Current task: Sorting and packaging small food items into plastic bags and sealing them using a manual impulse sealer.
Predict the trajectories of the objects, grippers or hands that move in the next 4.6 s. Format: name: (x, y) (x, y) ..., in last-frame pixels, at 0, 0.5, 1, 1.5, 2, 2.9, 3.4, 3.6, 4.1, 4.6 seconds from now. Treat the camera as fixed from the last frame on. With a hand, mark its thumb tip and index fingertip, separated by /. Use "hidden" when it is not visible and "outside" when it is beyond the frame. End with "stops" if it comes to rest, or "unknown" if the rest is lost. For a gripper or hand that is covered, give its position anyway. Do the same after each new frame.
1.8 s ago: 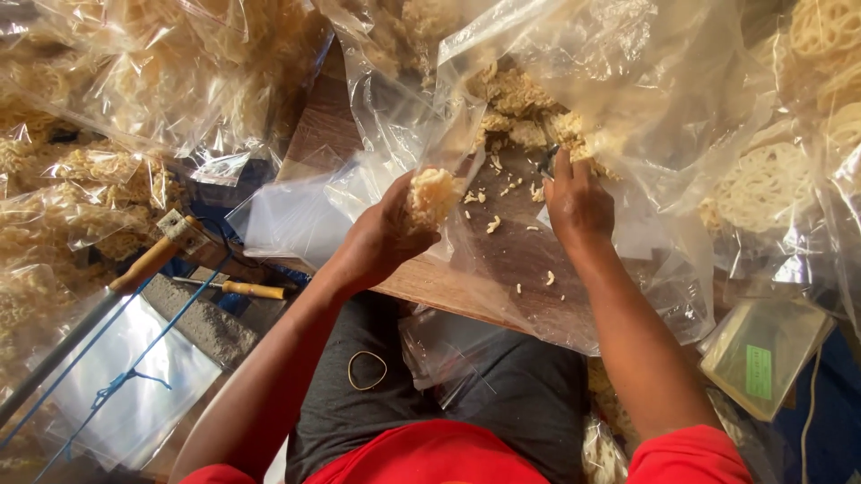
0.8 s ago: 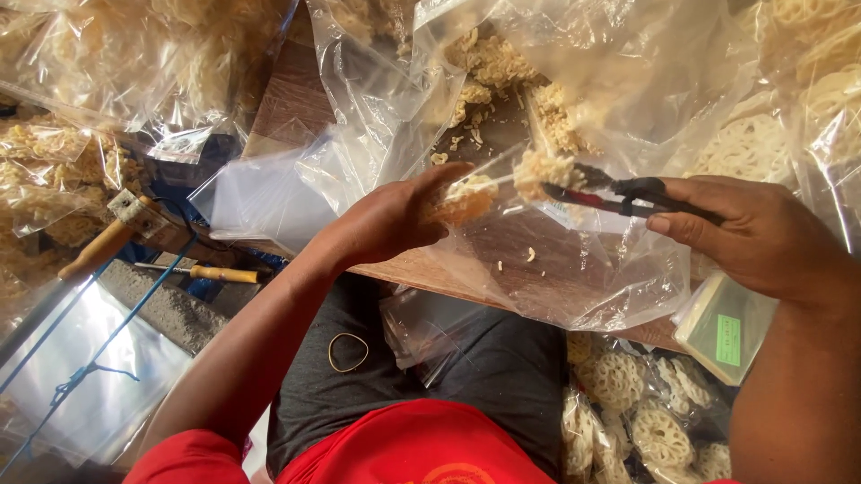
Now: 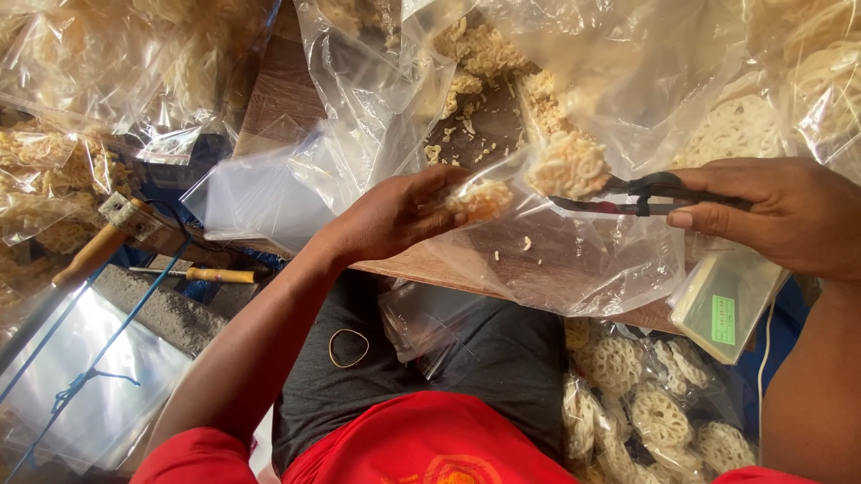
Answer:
metal tongs with black band: (643, 196) (651, 199) (625, 189) (574, 186) (522, 221) stops
small clear plastic bag: (484, 196) (488, 200) (509, 193) (422, 204) (369, 266) (145, 366) (87, 392) (66, 399) (66, 402) (58, 396)
pale curly cracker: (568, 165) (555, 194) (522, 185) (430, 186) hidden hidden hidden hidden hidden hidden
left hand: (464, 222)/(473, 183) (464, 223)/(474, 186) (482, 230)/(501, 164) (410, 188)/(432, 152) (361, 222)/(372, 225) (56, 364)/(68, 358) (30, 414)/(17, 413) (22, 429)/(4, 418) outside outside
right hand: (687, 224)/(667, 191) (712, 225)/(679, 181) (677, 212)/(650, 180) (578, 214)/(592, 175) (388, 238)/(386, 221) (174, 286)/(178, 290) (63, 353)/(64, 338) (75, 357)/(47, 354) (27, 344)/(56, 320) (7, 337)/(48, 315)

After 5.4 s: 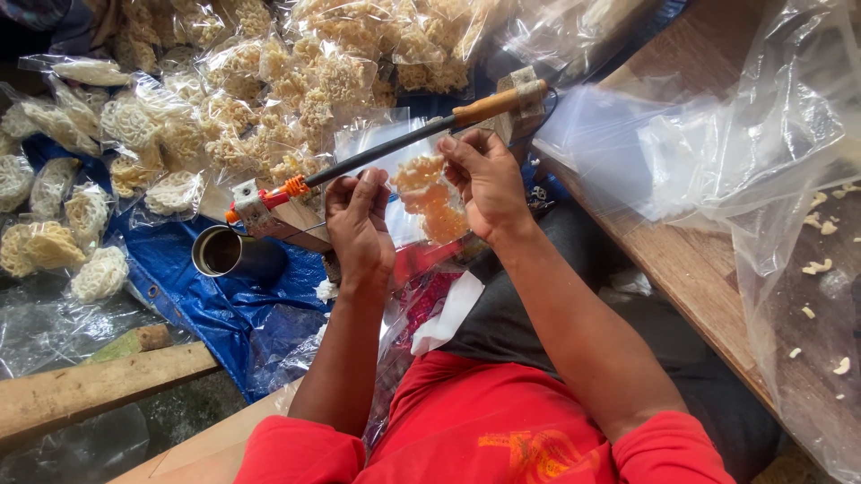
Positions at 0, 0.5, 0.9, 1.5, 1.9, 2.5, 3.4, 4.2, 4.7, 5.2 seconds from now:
small clear plastic bag: (429, 196) (545, 284) (664, 379) hidden hidden hidden hidden hidden hidden hidden
small clear plastic bag: hidden hidden hidden hidden hidden hidden (657, 353) (649, 389) (629, 421) (614, 385)
left hand: (365, 174)/(352, 183) (537, 266)/(537, 262) (602, 316)/(607, 312) (587, 475)/(600, 438) outside (639, 216)/(630, 214) (656, 319)/(639, 327) (602, 355)/(610, 312) (657, 407)/(643, 408) (624, 347)/(626, 364)
right hand: (441, 139)/(466, 143) (546, 267)/(552, 231) (749, 348)/(689, 326) (609, 473)/(594, 429) outside/(620, 463) (618, 430)/(608, 400) (684, 465)/(685, 358) (693, 433)/(687, 431) outside outside

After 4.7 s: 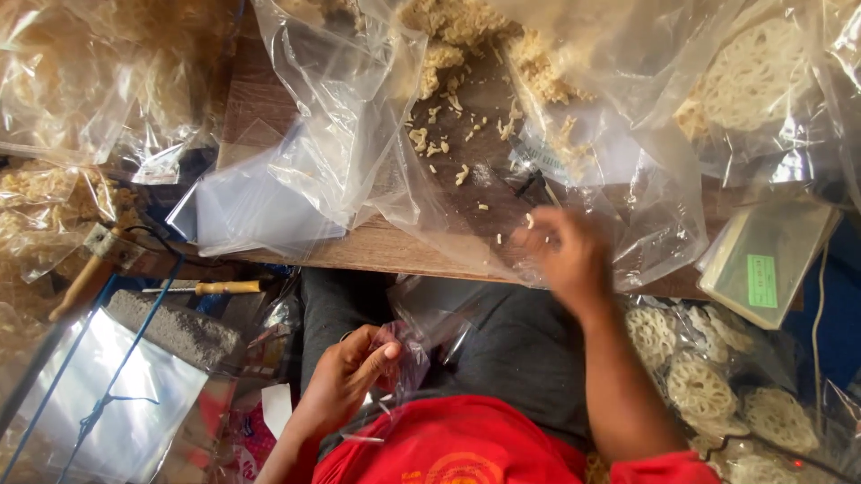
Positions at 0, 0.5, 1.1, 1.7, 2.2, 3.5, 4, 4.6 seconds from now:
metal tongs with black band: (535, 186) (524, 146) (510, 127) (594, 196) (576, 201) (525, 217) (498, 232) (496, 241)
small clear plastic bag: (393, 376) (370, 360) (369, 250) (442, 214) (443, 235) (402, 281) (397, 295) (397, 317)
pale curly cracker: hidden hidden (469, 92) (516, 170) (492, 205) (452, 242) (441, 251) (443, 267)
left hand: (397, 349)/(398, 356) (349, 331)/(370, 337) (369, 209)/(366, 221) (448, 192)/(430, 177) (441, 215)/(449, 225) (423, 255)/(431, 197) (421, 264)/(419, 227) (429, 285)/(431, 238)
right hand: (518, 239)/(535, 223) (523, 164)/(538, 131) (524, 149)/(535, 125) (633, 231)/(623, 193) (626, 223)/(596, 197) (575, 231)/(546, 208) (544, 244)/(524, 218) (545, 246)/(524, 224)

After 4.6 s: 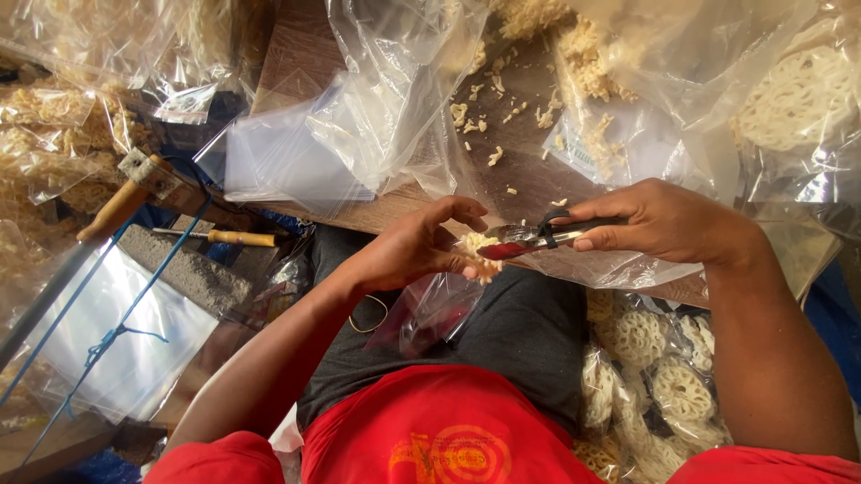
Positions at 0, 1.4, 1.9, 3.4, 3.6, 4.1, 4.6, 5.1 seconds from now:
metal tongs with black band: (545, 234) (594, 272) (616, 254) (595, 242) (606, 242) (595, 247) (576, 237) (596, 252)
small clear plastic bag: (437, 298) (495, 311) (472, 292) (461, 268) (455, 270) (465, 269) (464, 274) (468, 278)
pale curly cracker: (478, 254) (548, 237) (598, 177) (533, 220) (545, 216) (528, 228) (514, 212) (535, 240)
left hand: (472, 270)/(480, 223) (496, 311)/(497, 312) (462, 266)/(464, 260) (482, 250)/(472, 237) (471, 223)/(458, 242) (475, 248)/(468, 226) (477, 248)/(486, 231) (482, 258)/(496, 232)
right hand: (593, 244)/(570, 220) (615, 295)/(614, 245) (612, 278)/(639, 237) (628, 272)/(607, 243) (640, 269)/(615, 243) (628, 275)/(618, 245) (609, 264)/(586, 238) (632, 288)/(613, 241)

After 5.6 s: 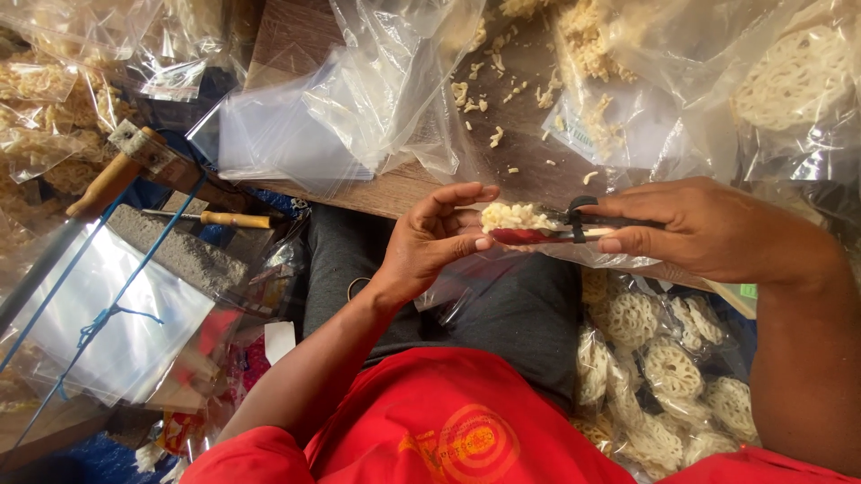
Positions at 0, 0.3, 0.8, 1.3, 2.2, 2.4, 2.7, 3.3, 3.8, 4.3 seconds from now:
metal tongs with black band: (576, 225) (542, 229) (485, 279) (523, 260) (581, 99) (670, 140) (650, 187) (539, 256) (485, 274) (657, 222)
small clear plastic bag: (464, 262) (461, 265) (445, 284) (443, 270) (453, 156) (498, 158) (520, 178) (473, 274) (432, 292) (475, 252)
pale curly cracker: (515, 218) (486, 221) (457, 246) (428, 270) (449, 152) (489, 160) (515, 182) (453, 305) (415, 308) (445, 271)
pale curly cracker: hidden hidden hidden hidden (542, 61) (609, 97) (575, 174) (484, 260) (440, 276) (473, 246)
left hand: (483, 246)/(481, 191) (473, 247)/(463, 188) (464, 297)/(443, 230) (436, 296)/(442, 246) (448, 192)/(449, 112) (468, 199)/(488, 118) (483, 208)/(519, 136) (485, 293)/(492, 223) (414, 336)/(426, 271) (442, 297)/(465, 231)
right hand: (617, 245)/(600, 224) (580, 245)/(550, 219) (499, 292)/(479, 270) (552, 278)/(529, 252) (597, 131)/(601, 95) (699, 174)/(670, 132) (698, 215)/(664, 169) (565, 265)/(536, 242) (516, 285)/(490, 257) (700, 260)/(673, 173)

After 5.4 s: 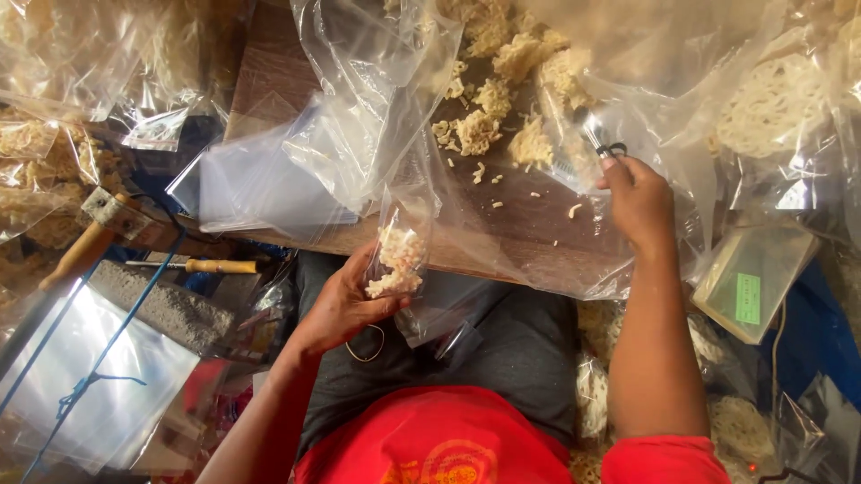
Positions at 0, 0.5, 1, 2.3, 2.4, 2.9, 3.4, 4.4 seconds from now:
metal tongs with black band: (601, 144) (633, 125) (639, 122) (504, 124) (512, 130) (502, 133) (578, 121) (621, 196)
small clear plastic bag: (401, 253) (396, 258) (391, 256) (406, 235) (407, 233) (415, 222) (439, 202) (476, 222)
pale curly cracker: (391, 284) (391, 286) (384, 284) (390, 264) (390, 260) (400, 252) (403, 237) (443, 245)
pale curly cracker: (401, 247) (398, 251) (393, 249) (407, 228) (409, 224) (416, 218) (429, 203) (484, 219)
pale curly cracker: (475, 132) (475, 132) (475, 132) (475, 132) (475, 132) (475, 132) (551, 102) (592, 216)
left hand: (415, 306)/(397, 239) (417, 305)/(397, 240) (411, 306)/(392, 241) (433, 286)/(403, 219) (434, 282)/(401, 213) (430, 277)/(406, 211) (422, 260)/(413, 191) (450, 257)/(460, 198)
right hand: (602, 164)/(610, 159) (641, 143)/(635, 143) (632, 140)/(643, 132) (518, 151)/(522, 139) (527, 152)/(530, 142) (497, 158)/(512, 116) (597, 152)/(594, 125) (675, 223)/(646, 194)

